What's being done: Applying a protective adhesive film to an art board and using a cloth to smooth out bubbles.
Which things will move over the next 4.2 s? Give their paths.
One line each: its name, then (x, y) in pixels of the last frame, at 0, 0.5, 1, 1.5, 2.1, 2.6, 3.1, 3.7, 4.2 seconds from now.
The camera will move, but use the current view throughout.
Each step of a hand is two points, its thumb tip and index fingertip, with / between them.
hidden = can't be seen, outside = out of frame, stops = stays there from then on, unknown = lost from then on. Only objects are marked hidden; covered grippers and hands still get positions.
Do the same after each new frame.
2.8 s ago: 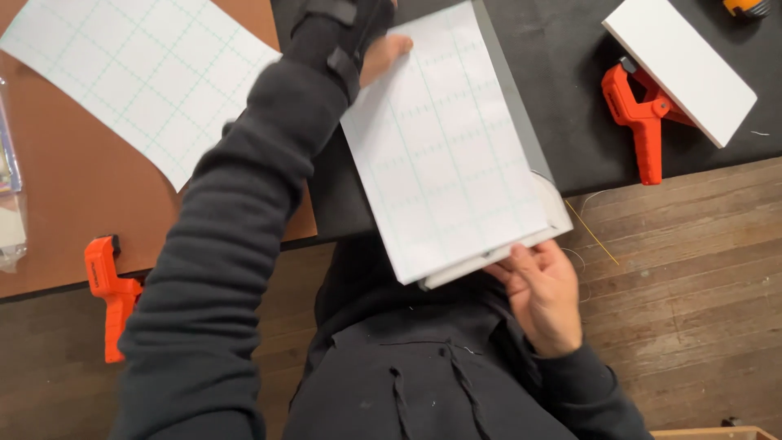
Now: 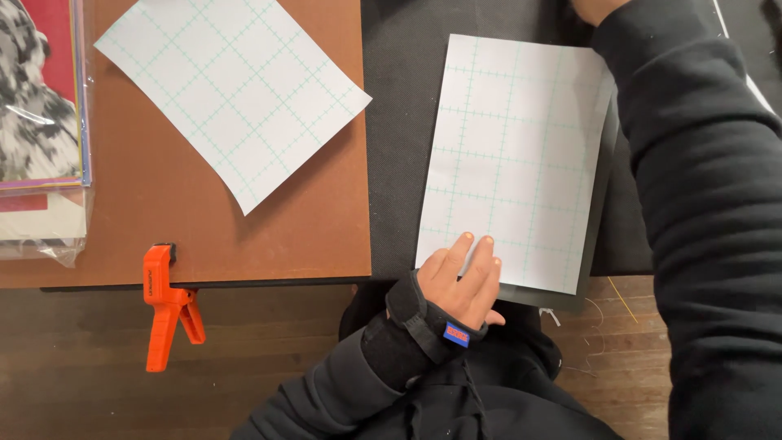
white grid-printed backing sheet: (513, 161) (517, 162) (552, 110) (529, 88) (506, 218) (559, 182) (526, 122) (502, 184) (515, 174)
gray cloth: hidden (601, 39) (473, 164) (482, 177) (561, 129) (491, 146) (477, 194) (452, 122) (486, 53)
left hand: (495, 314)/(491, 257) (504, 298)/(498, 258) (491, 289)/(500, 255) (493, 295)/(498, 254) (501, 294)/(497, 257) (491, 299)/(499, 255) (492, 302)/(503, 255) (494, 280)/(498, 253) (495, 280)/(499, 252)

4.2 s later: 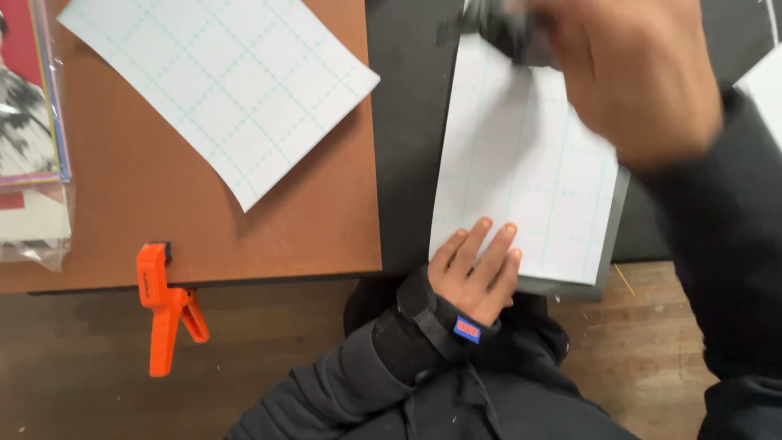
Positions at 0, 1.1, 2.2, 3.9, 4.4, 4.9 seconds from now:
white grid-printed backing sheet: (528, 161) (527, 142) (527, 145) (576, 148) (582, 124) (576, 145)
gray cloth: (503, 29) (540, 54) hidden hidden (548, 195) (619, 61)
left hand: (506, 274)/(511, 246) (505, 281)/(512, 249) (500, 293)/(511, 251) (545, 276)/(558, 255) stops
right hand: (555, 52)/(532, 51) (578, 77)/(565, 57) unknown

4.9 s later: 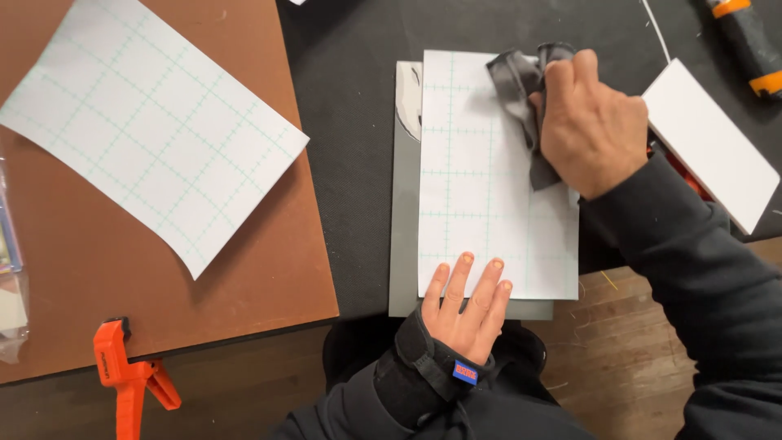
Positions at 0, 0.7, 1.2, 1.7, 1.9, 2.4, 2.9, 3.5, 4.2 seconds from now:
white grid-printed backing sheet: (499, 175) (497, 172) (498, 173) (495, 174) (499, 156) (494, 177) (496, 160) (496, 186) (490, 194)
gray cloth: (525, 95) (485, 239) (539, 99) (538, 123) (475, 219) (486, 32) (462, 213) (467, 20) (426, 103)
right hand: (531, 96)/(559, 87) (511, 231)/(513, 200) (559, 95)/(563, 83) (572, 126)/(557, 103) (503, 224)/(481, 191) (519, 18)/(514, 10) (482, 224)/(459, 193) (494, 9)/(495, 10) (439, 97)/(441, 88)

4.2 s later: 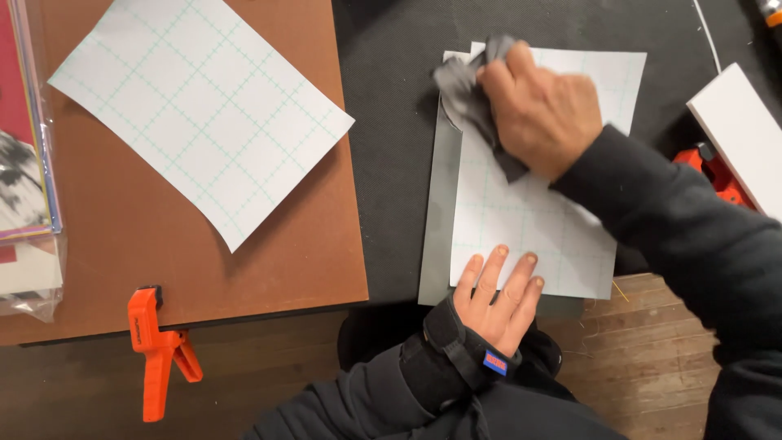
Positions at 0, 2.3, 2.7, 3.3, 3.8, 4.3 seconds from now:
white grid-printed backing sheet: (538, 189) (588, 305) (550, 199) (607, 119) outside outside
gray art board with red-eyed figure: (441, 183) (441, 183) (441, 183) (500, 218) (520, 187) (526, 186)
gray cloth: (472, 98) (579, 38) (580, 39) hidden hidden hidden
left hand: (527, 290)/(533, 277) (526, 286)/(536, 271) (517, 409)/(516, 374) (471, 342)/(478, 305) (468, 337)/(480, 305) (479, 347)/(496, 297)
right hand: (489, 92)/(490, 83) (629, 42)/(636, 47) (606, 83)/(637, 60) (761, 47)/(759, 64) (716, 210)/(715, 234) (647, 283)/(580, 246)

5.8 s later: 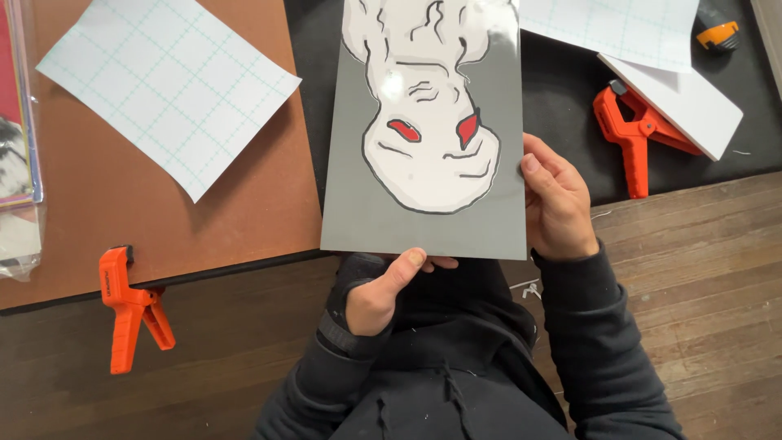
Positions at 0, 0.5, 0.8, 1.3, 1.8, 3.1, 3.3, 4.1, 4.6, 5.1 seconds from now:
gray art board with red-eyed figure: (426, 116) (417, 122) (421, 122) (425, 121) (425, 126) (466, 172) (479, 173) stops
left hand: (415, 252)/(446, 254) (427, 254)/(449, 255) (429, 260)/(449, 255) (433, 260)/(453, 256) (435, 262)/(454, 256) (319, 212)/(340, 193) (336, 186)/(358, 175) (332, 168)/(351, 164) stops
right hand: (530, 154)/(500, 132) (519, 156)/(491, 137) (524, 158)/(497, 136) (527, 152)/(498, 133) (524, 152)/(495, 135) (627, 167)/(579, 129) (629, 189)/(592, 144) (637, 193)/(603, 156) stops

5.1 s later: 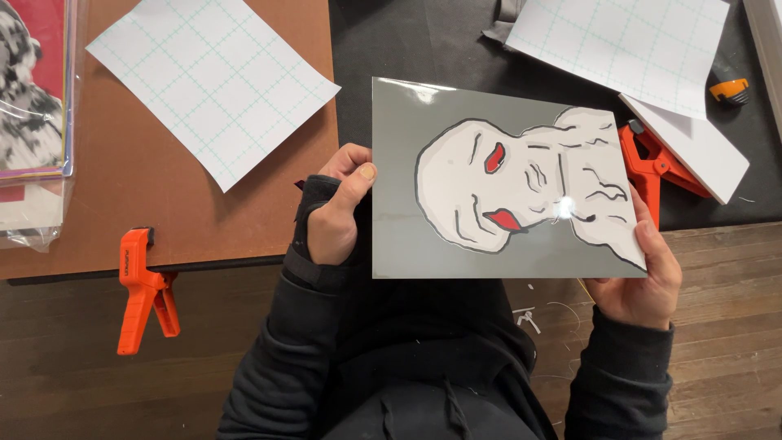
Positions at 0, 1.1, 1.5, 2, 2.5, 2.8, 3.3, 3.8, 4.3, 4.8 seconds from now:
gray art board with red-eyed figure: (507, 185) (502, 184) (502, 186) (495, 153) (489, 144) (479, 157) (450, 170) (451, 169) stops
left hand: (366, 167)/(383, 167) (357, 172)/(374, 171) (353, 176)/(371, 176) (305, 146)/(352, 148) (383, 197)/(387, 181) (390, 214)/(382, 180) (379, 258)/(357, 219) (371, 279)/(372, 242) (382, 287)/(379, 241) (379, 287)/(378, 246)
right hand: (648, 221)/(615, 184) (650, 223)/(624, 175) (654, 228)/(629, 178) (609, 249)/(577, 202) (472, 266)/(469, 242) (469, 267)/(466, 238) (442, 285)/(431, 265) (450, 281)/(433, 265) stops

